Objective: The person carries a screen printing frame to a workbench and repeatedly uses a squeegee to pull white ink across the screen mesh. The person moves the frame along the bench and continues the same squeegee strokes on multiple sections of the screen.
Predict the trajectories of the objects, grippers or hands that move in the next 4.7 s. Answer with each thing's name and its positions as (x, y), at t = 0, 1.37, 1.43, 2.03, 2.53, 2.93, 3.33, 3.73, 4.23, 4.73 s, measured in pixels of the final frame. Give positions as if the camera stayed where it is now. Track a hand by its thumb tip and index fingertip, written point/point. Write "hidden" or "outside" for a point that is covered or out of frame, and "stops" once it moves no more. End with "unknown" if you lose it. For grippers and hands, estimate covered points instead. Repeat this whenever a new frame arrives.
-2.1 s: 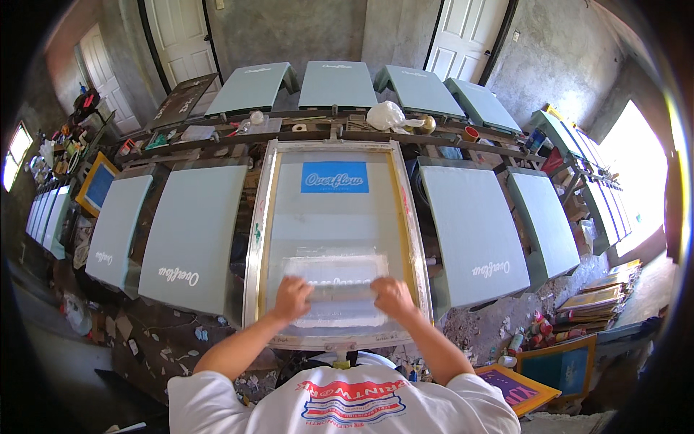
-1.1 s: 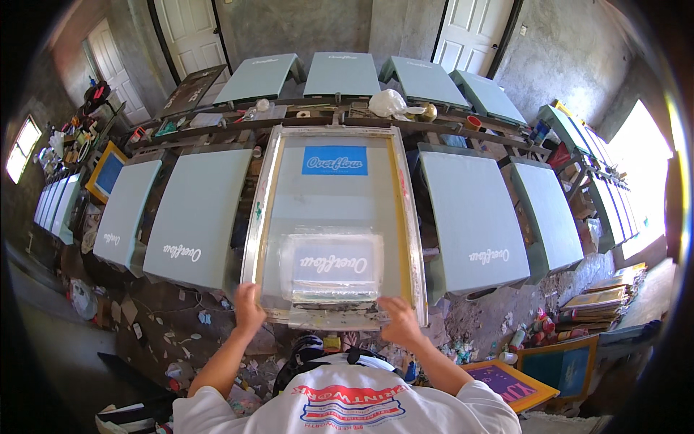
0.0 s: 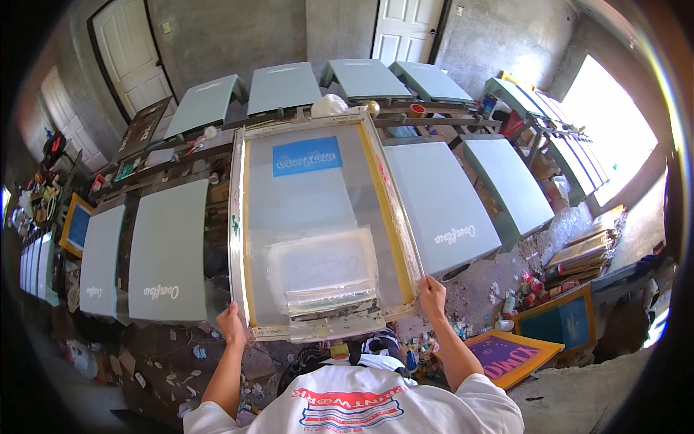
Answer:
screen printing frame with blue logo: (318, 217) (436, 212) (436, 212) (434, 204) (436, 204) stops
ink-stained squeegee: (337, 322) (464, 290) (464, 290) (461, 282) (463, 280) (471, 273) (457, 243) (454, 232) (448, 221) (451, 225)
left hand: (233, 301)/(239, 316) (377, 295)/(383, 305) (377, 294)/(383, 305) (381, 281)/(379, 295) (384, 282)/(377, 293) (447, 293)/(450, 280) (434, 256)/(438, 247) (435, 246)/(436, 239) (428, 236)/(430, 229) (429, 239)/(433, 230)
right hand: (424, 279)/(424, 279) (508, 249)/(506, 249) (508, 249)/(506, 249) (505, 243)/(502, 241) (505, 241)/(505, 236) (493, 274)/(489, 263) (477, 237)/(473, 234) (473, 226)/(468, 225) stops

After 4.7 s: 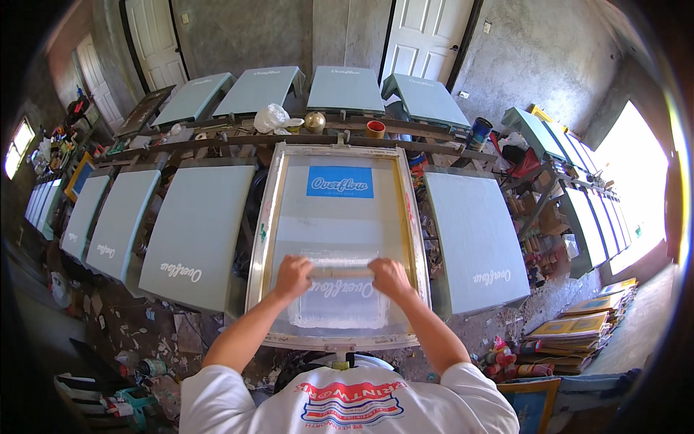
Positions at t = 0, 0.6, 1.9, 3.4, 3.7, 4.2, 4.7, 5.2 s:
screen printing frame with blue logo: (339, 239) (339, 239) (342, 242) (488, 240) stops
ink-stained squeegee: (340, 272) (341, 319) (343, 338) (489, 324) (490, 320) (488, 321) (503, 315) (490, 272)
left hand: (306, 281)/(312, 272) (306, 322)/(311, 316) (244, 304)/(249, 313) (409, 314)/(409, 325) (413, 311)/(411, 322) (417, 309)/(411, 318) (479, 326)/(484, 309) (469, 282)/(473, 276)
right hand: (378, 278)/(372, 272) (376, 323)/(372, 315) (436, 309)/(434, 312) (536, 293)/(534, 296) (537, 290)/(535, 291) (533, 290)/(531, 289) (523, 319)/(520, 308) (509, 272)/(507, 268)

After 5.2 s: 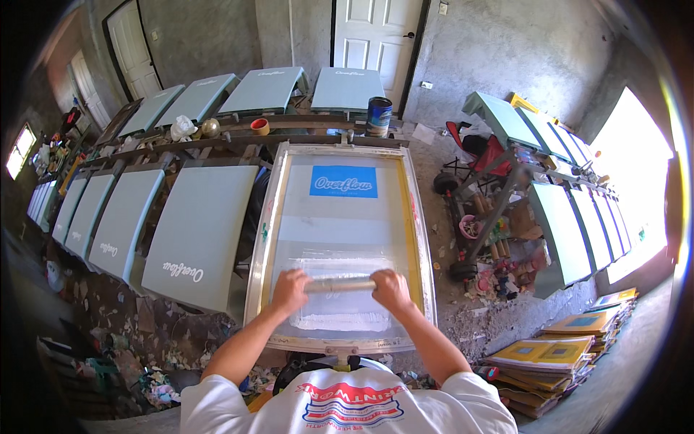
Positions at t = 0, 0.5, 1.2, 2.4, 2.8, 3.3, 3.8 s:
screen printing frame with blue logo: (343, 240) (343, 240) (343, 240) (346, 240) (368, 238) (482, 266) (544, 256)
ink-stained squeegee: (340, 284) (344, 322) (343, 323) (346, 339) (358, 353) (425, 364) (500, 332)
left hand: (304, 291)/(310, 284) (305, 323)/(311, 315) (304, 326)/(310, 319) (248, 298)/(250, 313) (257, 300)/(257, 315) (361, 273)/(353, 289) (460, 249)/(453, 262)
right hand: (379, 288)/(375, 282) (386, 316)/(378, 309) (381, 328)/(375, 317) (438, 310)/(434, 311) (457, 328)/(455, 322) (503, 375)/(504, 369) (550, 354)/(551, 349)

